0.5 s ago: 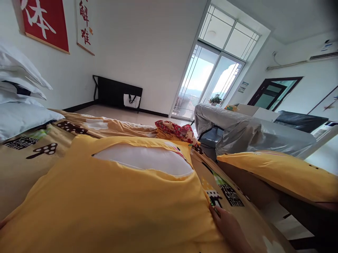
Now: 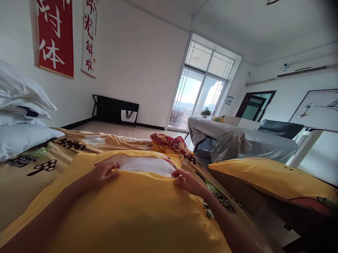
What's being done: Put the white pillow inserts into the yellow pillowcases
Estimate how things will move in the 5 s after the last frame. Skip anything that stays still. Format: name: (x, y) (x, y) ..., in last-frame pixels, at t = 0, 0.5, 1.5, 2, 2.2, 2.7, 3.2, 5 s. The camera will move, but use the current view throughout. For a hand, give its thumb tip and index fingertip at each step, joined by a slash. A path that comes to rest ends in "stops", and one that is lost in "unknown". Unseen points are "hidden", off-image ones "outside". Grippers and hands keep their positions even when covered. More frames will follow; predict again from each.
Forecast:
yellow pillowcase with white insert: (132, 204) (138, 194) (132, 191) (139, 181) (140, 175) (135, 183) (124, 185) (133, 212)
left hand: (121, 170)/(119, 171) (126, 169)/(125, 173) (113, 151)/(113, 154) (108, 131)/(109, 131) (107, 144)/(109, 146) (107, 176)/(110, 176) (102, 202)/(103, 209) (110, 168)/(105, 174)
right hand: (176, 180)/(173, 176) (169, 169)/(169, 168) (166, 167)/(166, 169) (184, 152)/(182, 155) (183, 160)/(181, 161) (185, 179)/(183, 173) (178, 173)/(175, 173) (186, 178)/(180, 172)

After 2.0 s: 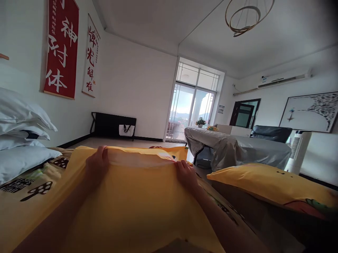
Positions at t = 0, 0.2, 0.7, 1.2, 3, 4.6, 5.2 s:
yellow pillowcase with white insert: (135, 197) (135, 191) (130, 199) (120, 202) (129, 231) (133, 191) (123, 210)
left hand: (105, 149)/(106, 148) (105, 161)/(106, 163) (103, 193)/(107, 193) (99, 220)/(99, 228) (107, 185)/(102, 192) (115, 140)/(111, 143) unknown
right hand: (177, 164)/(176, 167) (177, 172)/(176, 173) (179, 191)/(177, 186) (174, 186)/(171, 186) (181, 190)/(176, 184) (181, 150)/(182, 153) (172, 155)/(176, 160)

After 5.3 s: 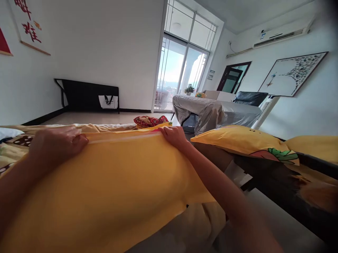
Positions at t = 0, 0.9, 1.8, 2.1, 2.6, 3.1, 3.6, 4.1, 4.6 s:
yellow pillowcase with white insert: (111, 184) (117, 188) (99, 180) (102, 176) (104, 180) (104, 180) (100, 178) stops
left hand: (82, 136)/(74, 144) (89, 158)/(86, 167) (61, 172)/(66, 165) (55, 172)/(61, 169) (54, 171)/(60, 171) (58, 171)/(57, 174) (52, 168)/(54, 170) (55, 165)/(57, 172) (49, 165)/(55, 170)
right hand: (160, 128)/(166, 134) (155, 154)/(157, 162) (70, 167)/(70, 169) (66, 172)/(68, 173) (66, 174)/(66, 177) (68, 171)/(70, 175) (62, 170)/(63, 173) (64, 168)/(65, 172) (66, 166)/(68, 171)

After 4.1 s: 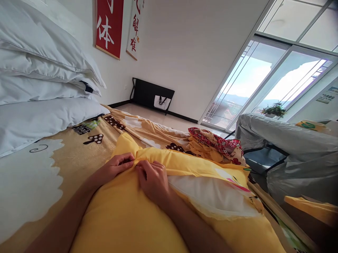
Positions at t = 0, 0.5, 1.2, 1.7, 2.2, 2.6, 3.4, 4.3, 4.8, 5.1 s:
yellow pillowcase with white insert: (169, 202) (169, 204) (163, 227) (175, 236) (187, 250) outside outside outside outside (180, 250)
left hand: (136, 161)/(132, 167) (130, 156)/(130, 161) (124, 156)/(123, 164) (133, 159)/(132, 162) (171, 161)/(167, 172) (170, 181)/(165, 192) (167, 194)/(163, 206) (261, 237)/(253, 210) (259, 216)/(243, 216) (249, 212)/(234, 210)
right hand: (139, 166)/(137, 170) (142, 166)/(142, 171) (157, 172)/(156, 179) (176, 175)/(172, 174) (184, 179)/(179, 176) (200, 215)/(195, 217) (270, 243)/outside (291, 247)/outside outside outside

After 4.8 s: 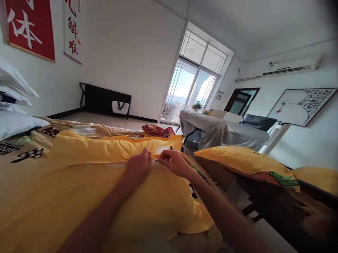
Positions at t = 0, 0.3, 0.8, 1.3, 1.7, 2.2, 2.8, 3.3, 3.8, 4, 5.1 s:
yellow pillowcase with white insert: (108, 186) (114, 184) (116, 185) (120, 181) (121, 182) (120, 181) (119, 182) (117, 183) (117, 184) (117, 184) (124, 189)
left hand: (149, 153)/(148, 158) (148, 154)/(146, 158) (156, 159)/(156, 158) (173, 165)/(173, 166) (174, 167)/(169, 168) (174, 168)/(170, 174) (174, 168)/(169, 173) (173, 168)/(169, 174) (172, 169)/(168, 174) (173, 169)/(169, 173) (144, 154)/(147, 155)
right hand: (161, 161)/(161, 164) (169, 162)/(169, 165) (172, 167)/(172, 170) (179, 169)/(180, 171) (185, 171)/(185, 175) (177, 171)/(179, 177) (183, 170)/(184, 175) (177, 171)/(179, 175) (177, 173)/(176, 176) (178, 171)/(178, 174) (173, 166)/(169, 164)

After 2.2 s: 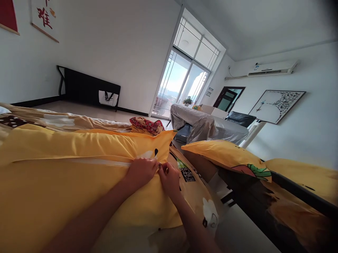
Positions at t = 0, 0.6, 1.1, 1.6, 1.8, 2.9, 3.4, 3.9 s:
yellow pillowcase with white insert: (92, 179) (93, 180) (91, 181) (92, 182) (91, 182) (99, 188) (94, 183) (92, 185)
left hand: (157, 162)/(153, 169) (156, 163)/(152, 168) (156, 163)/(151, 169) (155, 164)/(151, 169) (155, 163)/(152, 168) (123, 148)/(127, 149) (55, 152)/(59, 151) (39, 150)/(43, 151)
right hand: (160, 166)/(162, 172) (167, 164)/(168, 169) (161, 165)/(163, 170) (161, 168)/(160, 171) (162, 165)/(162, 169) (158, 160)/(154, 159) (159, 150)/(157, 149) (155, 147)/(155, 146)

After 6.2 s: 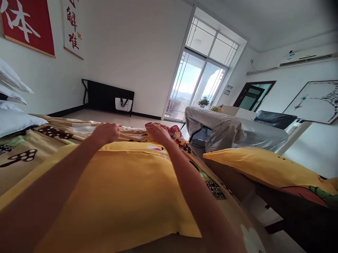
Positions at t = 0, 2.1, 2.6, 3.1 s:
yellow pillowcase with white insert: (119, 191) (118, 184) (116, 183) (123, 179)
right hand: (147, 132)/(148, 131) (152, 151)/(151, 154) (163, 153)/(165, 153) (141, 149)/(140, 143)

